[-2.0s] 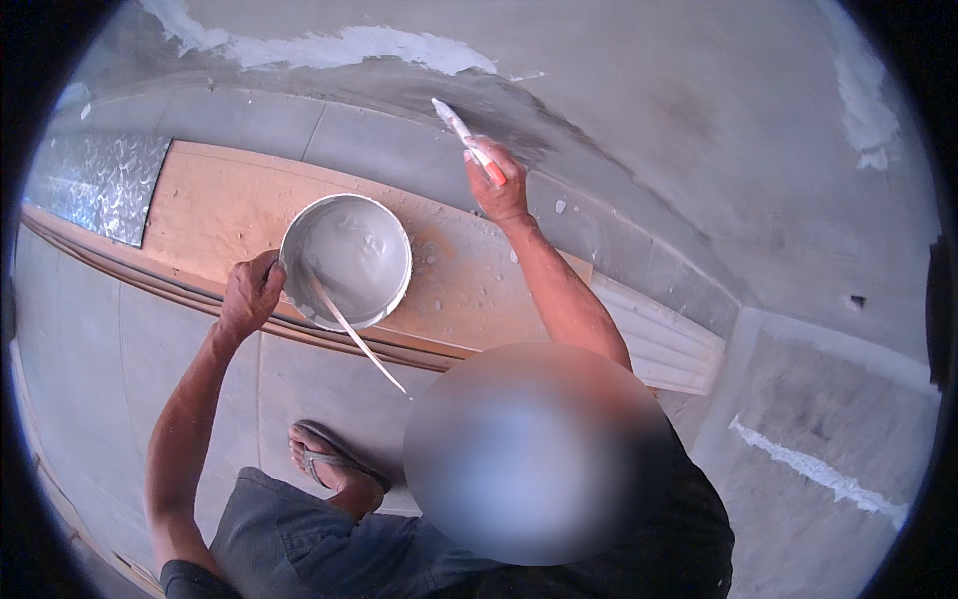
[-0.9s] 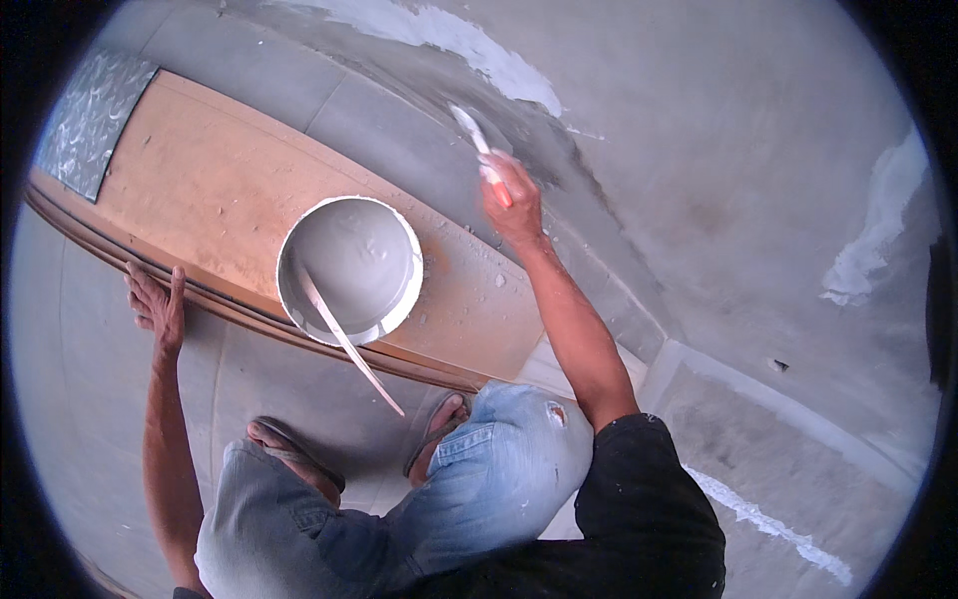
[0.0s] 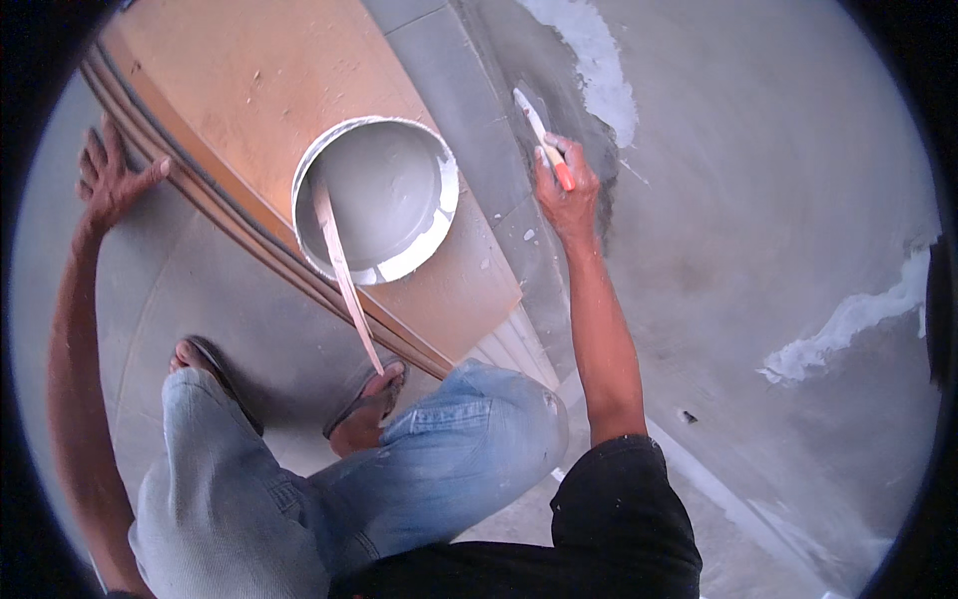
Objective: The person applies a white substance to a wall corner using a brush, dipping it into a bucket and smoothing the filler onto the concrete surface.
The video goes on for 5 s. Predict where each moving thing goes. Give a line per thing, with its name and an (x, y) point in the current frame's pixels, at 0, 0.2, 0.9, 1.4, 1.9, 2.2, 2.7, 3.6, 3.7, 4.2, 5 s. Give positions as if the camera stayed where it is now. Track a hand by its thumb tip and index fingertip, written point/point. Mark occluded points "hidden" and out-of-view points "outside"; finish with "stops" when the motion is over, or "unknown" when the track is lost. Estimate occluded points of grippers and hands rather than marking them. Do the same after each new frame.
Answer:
paintbrush with orange-tipped handle: (543, 138) (533, 112) (522, 92) (516, 79) (511, 81) (510, 83) (509, 84) (514, 90) (509, 89) (514, 94) (515, 101)
right hand: (544, 157)/(555, 141) (534, 132)/(542, 115) (524, 106)/(531, 91) (515, 92)/(522, 78) (513, 100)/(523, 83) (514, 101)/(522, 85) (512, 105)/(525, 90) (518, 111)/(531, 97) (515, 110)/(527, 96) (515, 115)/(528, 99) (519, 123)/(532, 108)

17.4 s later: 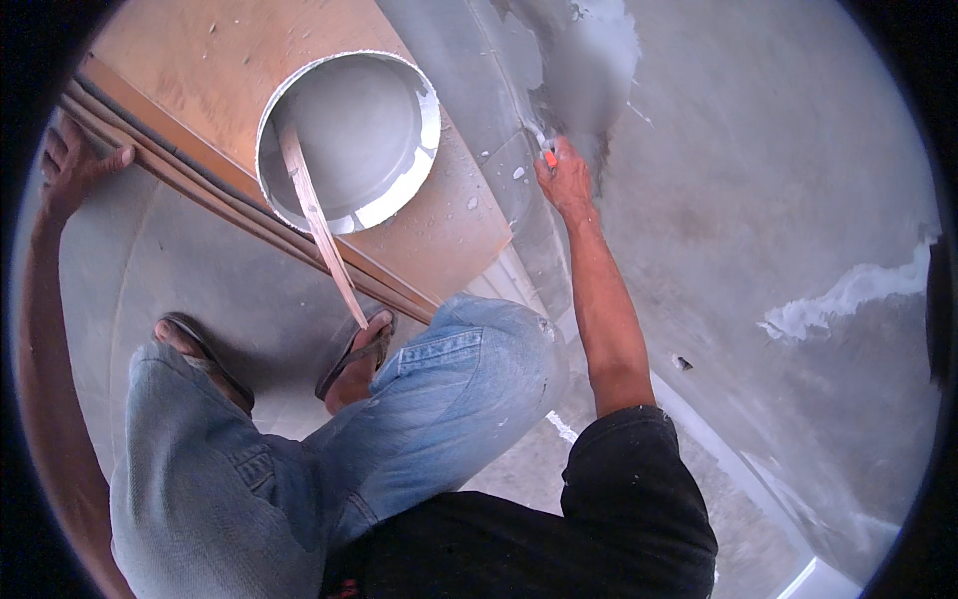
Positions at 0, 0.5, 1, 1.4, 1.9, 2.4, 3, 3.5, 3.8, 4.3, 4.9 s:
paintbrush with orange-tipped handle: (542, 144) (522, 132) (532, 117) (506, 109) (513, 116) (499, 83) (484, 70) (514, 121) (510, 59) (508, 65) (553, 199)
right hand: (542, 160)/(554, 149) (527, 160)/(538, 141) (523, 152)/(532, 130) (505, 150)/(510, 130) (501, 155)/(509, 135) (487, 116)/(502, 99) (479, 109)/(492, 92) (497, 142)/(511, 126) (493, 95)/(501, 79) (488, 93)/(498, 75) (533, 205)/(544, 199)

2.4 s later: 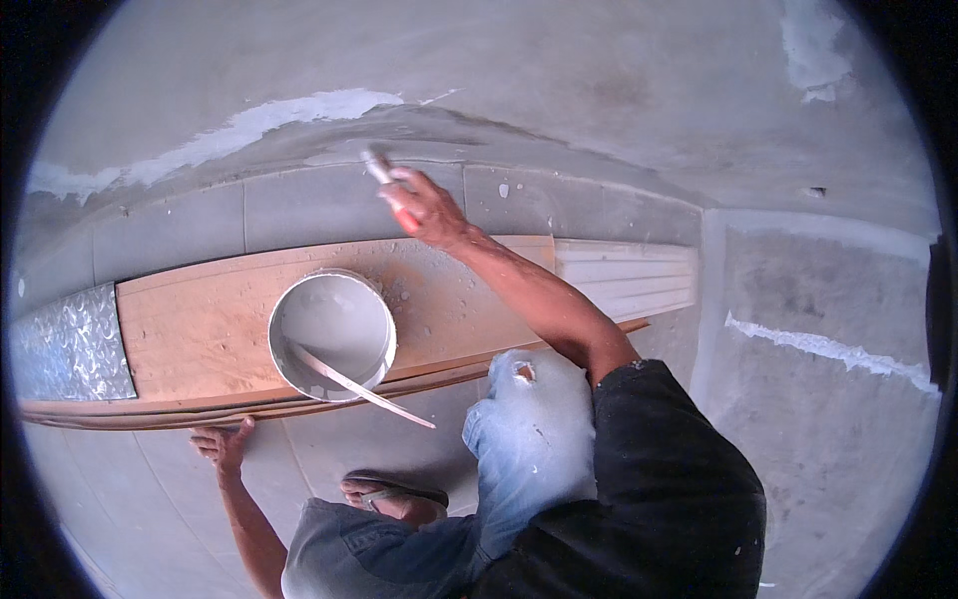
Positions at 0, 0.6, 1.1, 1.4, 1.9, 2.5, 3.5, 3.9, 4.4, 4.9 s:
paintbrush with orange-tipped handle: (386, 184) (366, 193) (431, 186) (366, 170) (370, 174) (541, 185) (357, 184) (294, 168) (344, 167) (309, 194)
right hand: (411, 206)/(400, 191) (399, 211)/(387, 198) (441, 210)/(431, 194) (390, 197)/(378, 187) (387, 201)/(373, 189) (533, 207)/(534, 195) (379, 211)/(371, 200) (321, 193)/(307, 184) (356, 190)/(341, 179) (327, 204)/(309, 198)

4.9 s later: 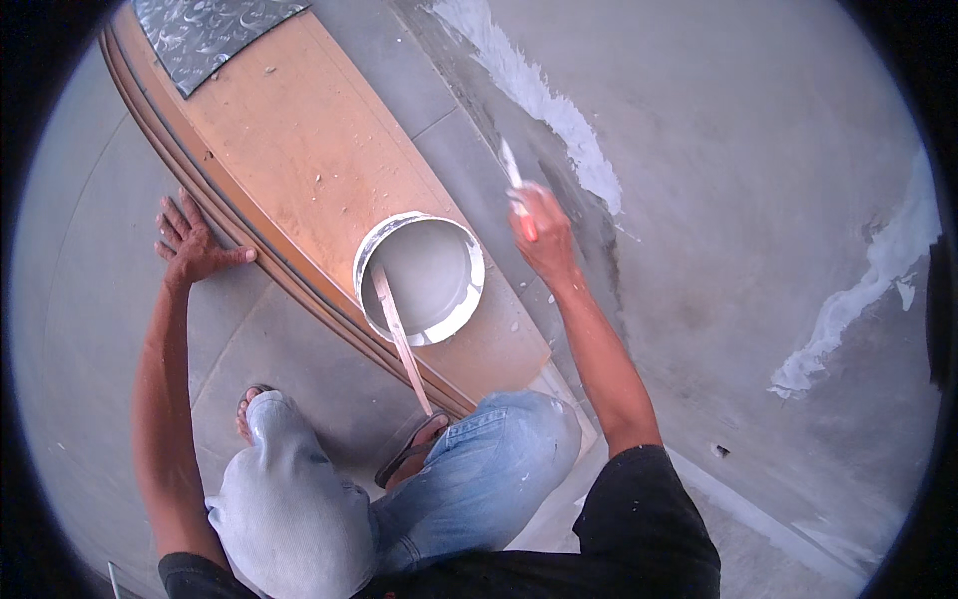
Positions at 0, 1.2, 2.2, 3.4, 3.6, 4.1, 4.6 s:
paintbrush with orange-tipped handle: (516, 183) (479, 120) (489, 99) (480, 96) (477, 86) (472, 82) (476, 91)
right hand: (516, 202)/(515, 185) (466, 146)/(470, 135) (493, 114)/(500, 100) (482, 109)/(490, 94) (478, 102)/(485, 88) (473, 95)/(481, 83) (480, 103)/(487, 91)

